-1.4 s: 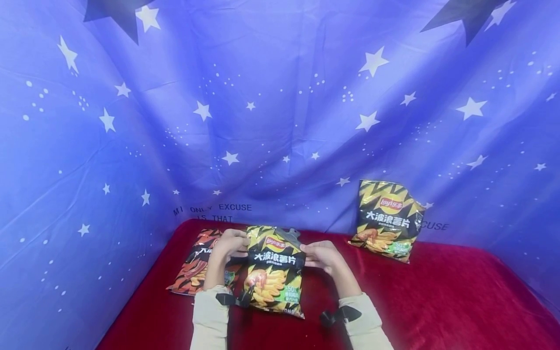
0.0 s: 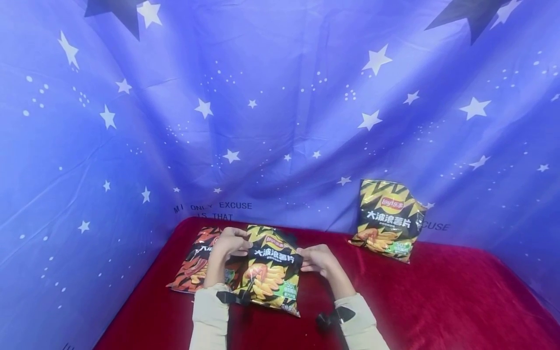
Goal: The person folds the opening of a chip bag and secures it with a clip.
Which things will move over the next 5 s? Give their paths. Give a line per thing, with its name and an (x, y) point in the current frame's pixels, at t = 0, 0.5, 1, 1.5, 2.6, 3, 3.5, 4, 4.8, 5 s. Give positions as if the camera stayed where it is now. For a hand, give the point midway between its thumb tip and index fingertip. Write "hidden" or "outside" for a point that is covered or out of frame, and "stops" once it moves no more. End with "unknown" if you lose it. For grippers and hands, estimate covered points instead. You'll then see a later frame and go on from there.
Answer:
left hand: (257, 242) (254, 248) (253, 250) (253, 248) (255, 233) (287, 209) (338, 195) (354, 198) (362, 210) (362, 211)
right hand: (305, 254) (304, 255) (303, 256) (303, 255) (316, 244) (356, 208) (419, 186) (449, 203) (438, 226) (436, 226)

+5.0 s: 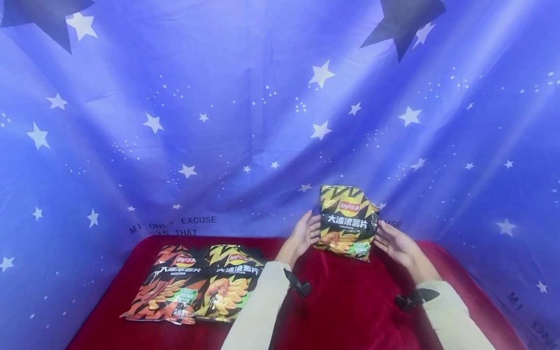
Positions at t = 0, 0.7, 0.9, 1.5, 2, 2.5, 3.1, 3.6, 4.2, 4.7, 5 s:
yellow and black chip bag: (347, 223) (339, 221) (334, 219) (314, 226) (306, 242) (306, 246) (306, 248) (304, 255) (304, 256) (306, 259) (306, 260)
left hand: (324, 215) (323, 214) (317, 211) (293, 219) (287, 234) (290, 239) (290, 238) (286, 244) (285, 227) (313, 213) (321, 217)
right hand: (388, 223) (374, 218) (369, 215) (351, 220) (338, 236) (338, 242) (338, 244) (335, 249) (333, 242) (327, 230) (322, 225)

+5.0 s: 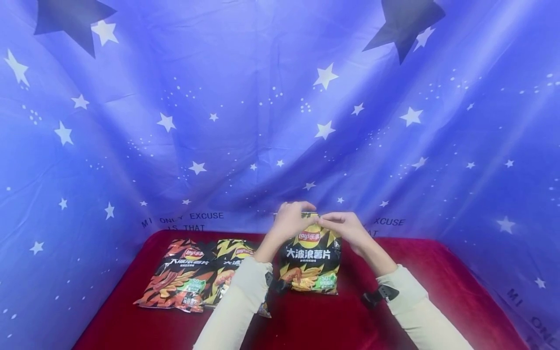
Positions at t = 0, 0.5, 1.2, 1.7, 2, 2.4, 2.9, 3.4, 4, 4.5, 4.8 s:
left hand: (325, 213) (323, 217) (323, 218) (321, 218) (320, 218) (318, 219) (317, 220) (318, 224) (321, 224) stops
right hand: (325, 221) (323, 222) (326, 225) (331, 229) (336, 233) (340, 237) (344, 239) (343, 243) (341, 242) (337, 238) (332, 233)

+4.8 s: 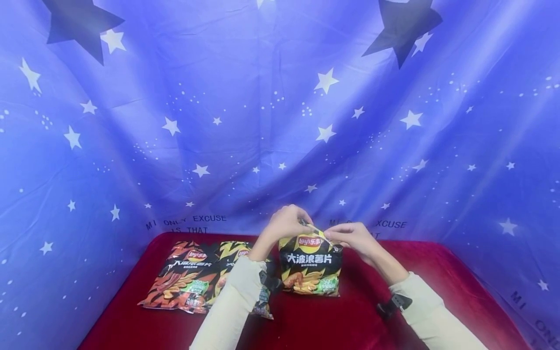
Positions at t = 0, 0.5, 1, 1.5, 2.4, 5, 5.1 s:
right hand: (333, 235) (328, 233) (336, 240) (342, 246) (344, 245) outside outside

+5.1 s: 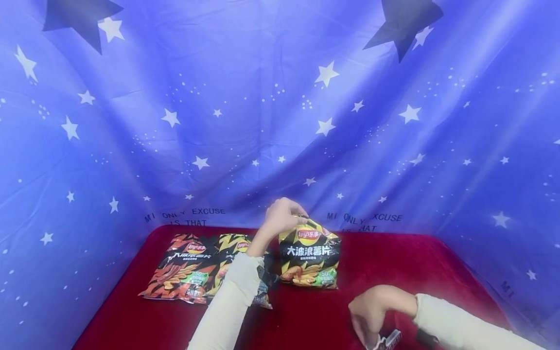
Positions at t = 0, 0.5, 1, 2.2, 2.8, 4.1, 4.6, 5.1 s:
wide silver metal clip: (388, 341) (384, 341) (379, 337) (330, 287) (329, 219) (322, 226) (322, 229) (322, 231)
right hand: outside (383, 342) (379, 339) (337, 280) (344, 215) (336, 219) (335, 222) (334, 224)

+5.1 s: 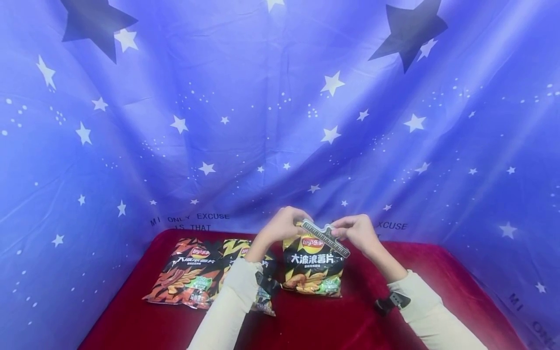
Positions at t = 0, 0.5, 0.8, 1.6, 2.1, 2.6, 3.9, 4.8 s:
wide silver metal clip: (326, 237) (326, 237) (325, 238) (325, 239) (325, 239) (325, 239) (328, 236) (328, 224)
left hand: (317, 229) (322, 230) (322, 230) (321, 229) (321, 230) (321, 229) (290, 237) (293, 233)
right hand: (338, 231) (337, 232) (338, 232) (336, 235) (337, 245) (337, 245) (346, 251) (346, 243)

